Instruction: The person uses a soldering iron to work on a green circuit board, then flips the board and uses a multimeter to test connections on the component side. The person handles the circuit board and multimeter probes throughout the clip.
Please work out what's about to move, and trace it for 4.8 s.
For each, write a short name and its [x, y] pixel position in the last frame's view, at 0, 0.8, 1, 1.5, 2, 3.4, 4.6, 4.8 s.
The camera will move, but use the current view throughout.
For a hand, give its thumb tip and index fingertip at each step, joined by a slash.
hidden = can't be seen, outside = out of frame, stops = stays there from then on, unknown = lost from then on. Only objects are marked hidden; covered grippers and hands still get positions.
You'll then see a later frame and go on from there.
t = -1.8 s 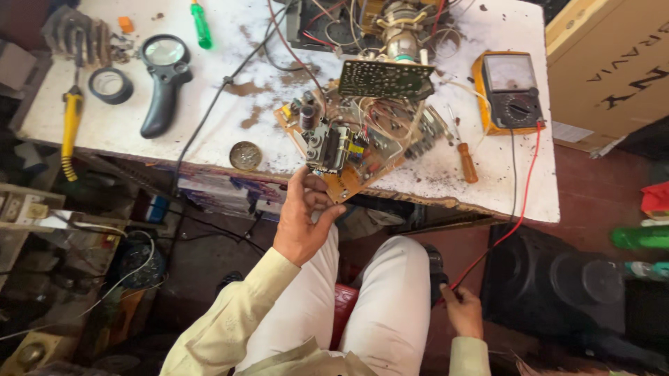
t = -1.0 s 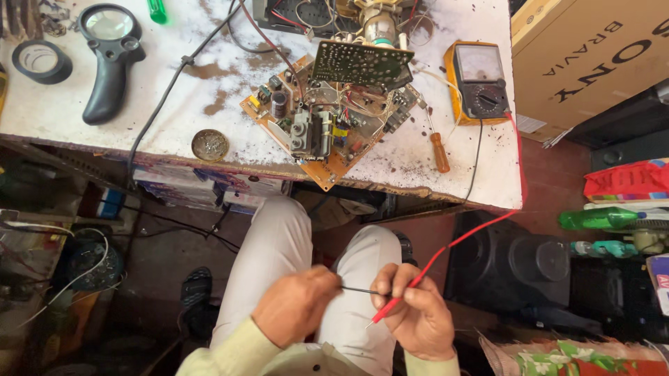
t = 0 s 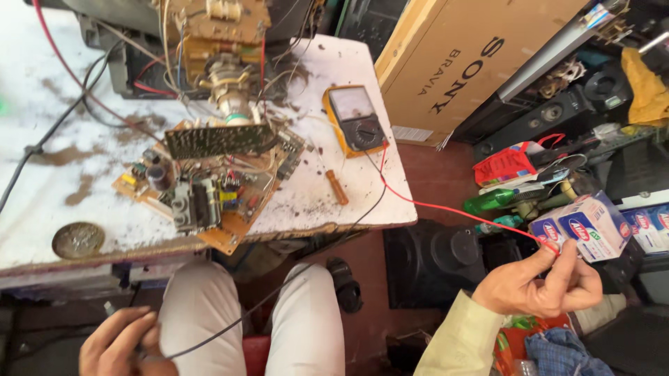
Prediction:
red multimeter probe with lead: [553, 249] [406, 121] [389, 113] [380, 123] [375, 111] [286, 238] [263, 226] [266, 222]
black multimeter probe with lead: [125, 330] [215, 327] [222, 325] [222, 324] [214, 332] [198, 273] [208, 264] [206, 266]
left hand: [147, 315]/[149, 315] [239, 329]/[256, 340] [243, 323]/[258, 330] [247, 330]/[253, 329] [234, 329]/[228, 332] [209, 267]/[209, 250] [220, 260]/[215, 250] [220, 260]/[214, 250]
right hand: [556, 246]/[572, 240] [386, 129]/[390, 128] [363, 130]/[375, 128] [360, 126]/[368, 138] [352, 138]/[365, 135] [275, 239]/[275, 227] [259, 222]/[254, 232] [256, 223]/[253, 232]

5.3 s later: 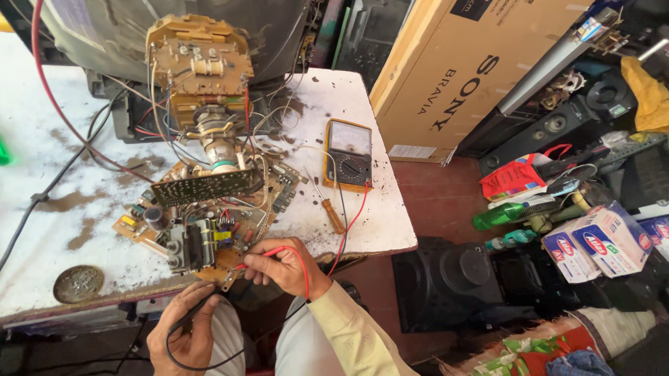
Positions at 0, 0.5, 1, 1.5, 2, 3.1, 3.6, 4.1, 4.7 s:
red multimeter probe with lead: [259, 257] [261, 256] [286, 243] [282, 245] [283, 246] [275, 248] [276, 248] [286, 274] [258, 323]
black multimeter probe with lead: [199, 306] [196, 307] [200, 307] [226, 295] [226, 291] [227, 294] [227, 295] [255, 282] [269, 300]
left hand: [213, 298]/[209, 286] [213, 298]/[209, 287] [211, 301]/[204, 291] [237, 278]/[235, 269] [238, 277]/[235, 274] [238, 277]/[234, 273] [239, 277]/[235, 273] [255, 303]/[251, 294] [256, 312]/[246, 294]
right hand: [249, 257]/[246, 266] [252, 256]/[250, 266] [282, 244]/[276, 240] [272, 246]/[271, 250] [272, 246]/[269, 248] [265, 250]/[265, 250] [266, 249]/[265, 250] [275, 277]/[267, 268] [280, 300]/[270, 285]

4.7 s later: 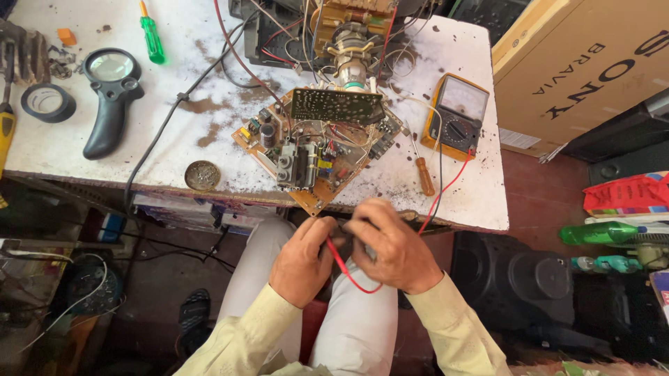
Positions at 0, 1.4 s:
red multimeter probe with lead: [336, 254] [330, 205]
black multimeter probe with lead: [351, 236] [367, 203]
left hand: [335, 244]/[330, 225] [329, 219]/[332, 205]
right hand: [360, 239]/[356, 222] [357, 201]/[361, 200]

